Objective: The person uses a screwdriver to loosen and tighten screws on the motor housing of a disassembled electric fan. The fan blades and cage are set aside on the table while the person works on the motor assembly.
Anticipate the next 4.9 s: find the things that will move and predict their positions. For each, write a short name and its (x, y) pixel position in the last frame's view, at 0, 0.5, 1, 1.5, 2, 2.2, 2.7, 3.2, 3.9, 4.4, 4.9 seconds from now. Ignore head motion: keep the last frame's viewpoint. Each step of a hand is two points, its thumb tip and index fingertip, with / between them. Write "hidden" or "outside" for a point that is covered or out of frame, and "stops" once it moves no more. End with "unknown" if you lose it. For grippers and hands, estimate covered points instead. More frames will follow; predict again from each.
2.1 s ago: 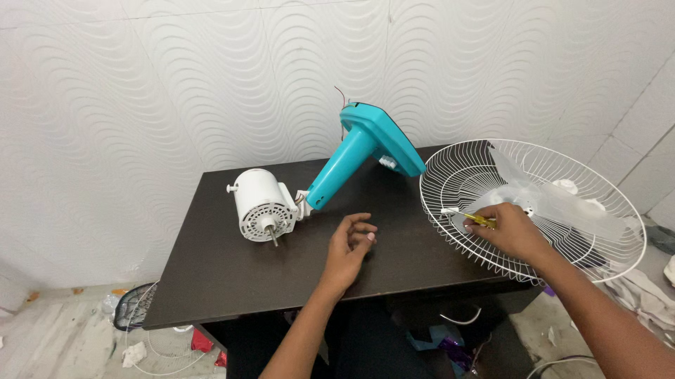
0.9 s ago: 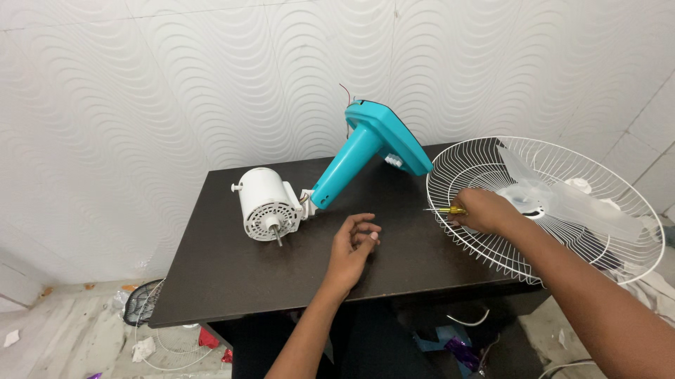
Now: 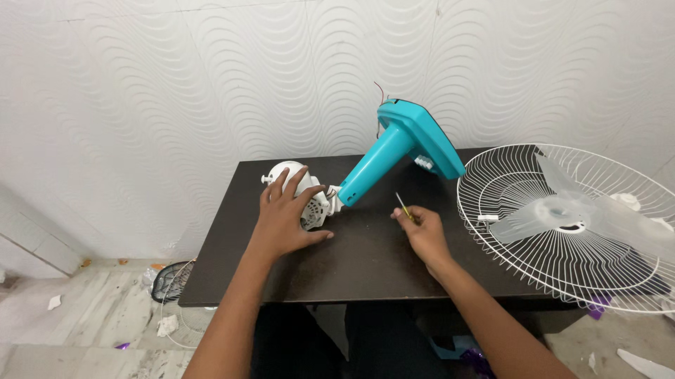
yellow-handled screwdriver: (406, 210) (372, 189) hidden hidden hidden hidden hidden hidden hidden (351, 186) (420, 181)
teal fan stand with white motor: (372, 166) (363, 161) (355, 155) (358, 162) (356, 159) (354, 159) (356, 158) (354, 160) (340, 162) (338, 159) (340, 164)
left hand: (330, 238)/(323, 190) (306, 220)/(307, 195) (304, 221)/(297, 194) (304, 219)/(296, 191) (305, 218)/(295, 192) (299, 243)/(298, 192) (330, 185)/(327, 179) (332, 190)/(327, 182) (327, 195)/(325, 180) (326, 179)/(319, 164) (373, 197)/(363, 179)
right hand: (394, 209)/(392, 216) (359, 187)/(362, 191) (345, 176)/(352, 184) (341, 180)/(346, 182) (337, 179)/(342, 182) (335, 177)/(341, 182) (332, 177)/(334, 184) (337, 175)/(336, 187) (337, 177)/(338, 189) (333, 193)/(329, 181) (416, 191)/(425, 186)

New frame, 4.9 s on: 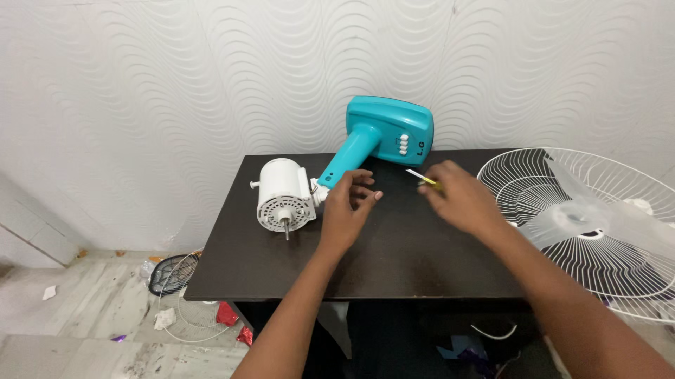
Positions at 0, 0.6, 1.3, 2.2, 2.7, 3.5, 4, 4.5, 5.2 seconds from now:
yellow-handled screwdriver: (427, 180) (493, 206) (489, 193) (492, 198) (489, 197) (520, 210) (542, 242) (530, 230) (383, 189)
left hand: (379, 195)/(369, 176) (402, 238)/(401, 222) (401, 242)/(401, 226) (400, 244)/(400, 229) (401, 244)/(401, 228) (443, 257)/(442, 240) (481, 245)/(478, 223) (443, 244)/(443, 214) (302, 249)/(300, 190)
right hand: (422, 190)/(431, 185) (487, 210)/(493, 214) (479, 200)/(485, 204) (487, 209)/(488, 202) (485, 208)/(488, 205) (504, 218)/(512, 217) (514, 266)/(529, 249) (505, 233)/(511, 231) (363, 182)/(361, 196)

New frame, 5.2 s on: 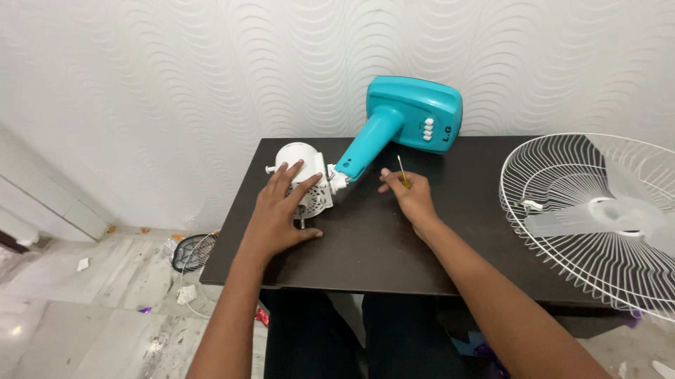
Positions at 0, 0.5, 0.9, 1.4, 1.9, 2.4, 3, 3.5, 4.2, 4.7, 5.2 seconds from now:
yellow-handled screwdriver: (405, 178) (383, 152) (390, 154) (393, 164) (390, 173) (365, 203) (353, 208) (356, 198) (356, 194) (365, 203) (358, 194)
left hand: (319, 237)/(318, 177) (308, 204)/(314, 174) (298, 203)/(312, 175) (307, 207)/(306, 173) (315, 209)/(300, 168) (307, 210)/(264, 171) (313, 217)/(291, 171) (304, 220)/(308, 174) (320, 209)/(308, 163) (323, 217)/(308, 166) (321, 200)/(293, 161)
right hand: (384, 169)/(381, 184) (360, 149)/(366, 158) (365, 155)/(372, 160) (365, 161)/(373, 165) (365, 167)/(368, 175) (346, 204)/(345, 183) (333, 209)/(331, 207) (343, 190)/(342, 212) (343, 192)/(338, 207) (338, 195)/(337, 186) (333, 195)/(336, 186)

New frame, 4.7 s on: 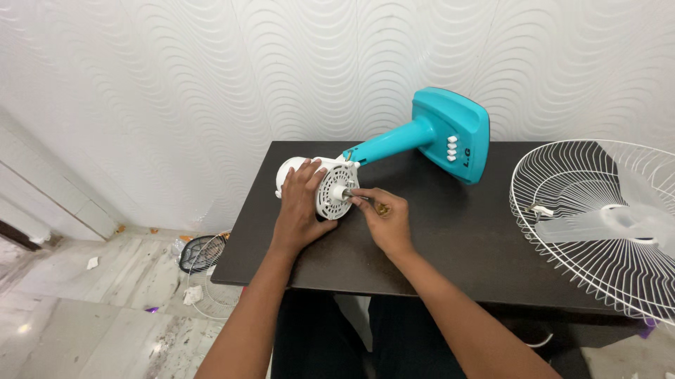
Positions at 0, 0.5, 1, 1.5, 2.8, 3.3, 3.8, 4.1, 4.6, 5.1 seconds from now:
yellow-handled screwdriver: (380, 207) (372, 198) (369, 216) (363, 212) (351, 211) (361, 215) (353, 211) stops
left hand: (336, 221)/(325, 170) (335, 204)/(310, 164) (337, 202)/(311, 162) (339, 203)/(313, 164) (337, 202)/(316, 166) (337, 205)/(317, 167) stops
right hand: (353, 199)/(352, 190) (347, 199)/(351, 190) (367, 220)/(361, 212) (362, 213)/(355, 210) (352, 220)/(352, 208) (355, 215)/(358, 211) (354, 221)/(353, 206) (352, 216)/(354, 210) (360, 224)/(348, 216) (358, 223)/(351, 212)

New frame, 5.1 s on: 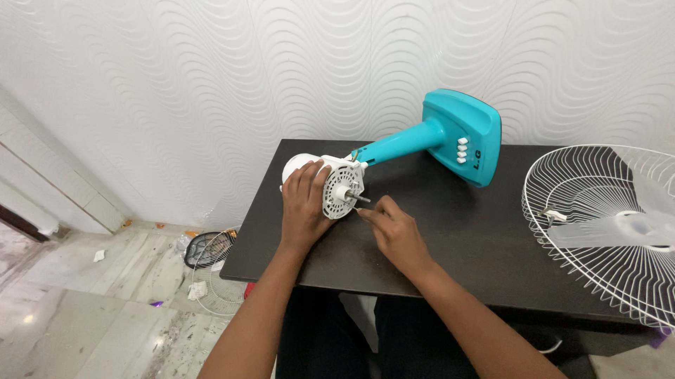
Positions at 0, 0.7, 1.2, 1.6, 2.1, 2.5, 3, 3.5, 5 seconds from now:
yellow-handled screwdriver: (360, 211) (361, 213) (369, 217) (372, 217) (376, 214) stops

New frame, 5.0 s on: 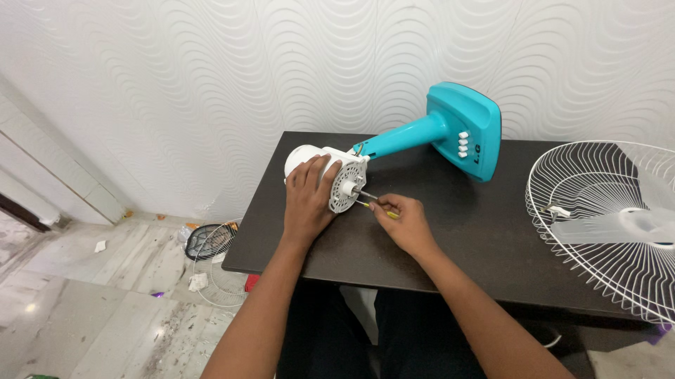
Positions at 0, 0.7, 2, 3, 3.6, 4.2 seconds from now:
left hand: (347, 199)/(338, 163) (346, 198)/(339, 163) (345, 202)/(338, 163) (333, 206)/(336, 164) (376, 214)/(382, 215) (380, 204)/(384, 209)
right hand: (372, 209)/(375, 207) (370, 211)/(373, 203) (370, 211)/(371, 205) (371, 215)/(372, 202) (395, 208)/(392, 200) (401, 214)/(397, 206)

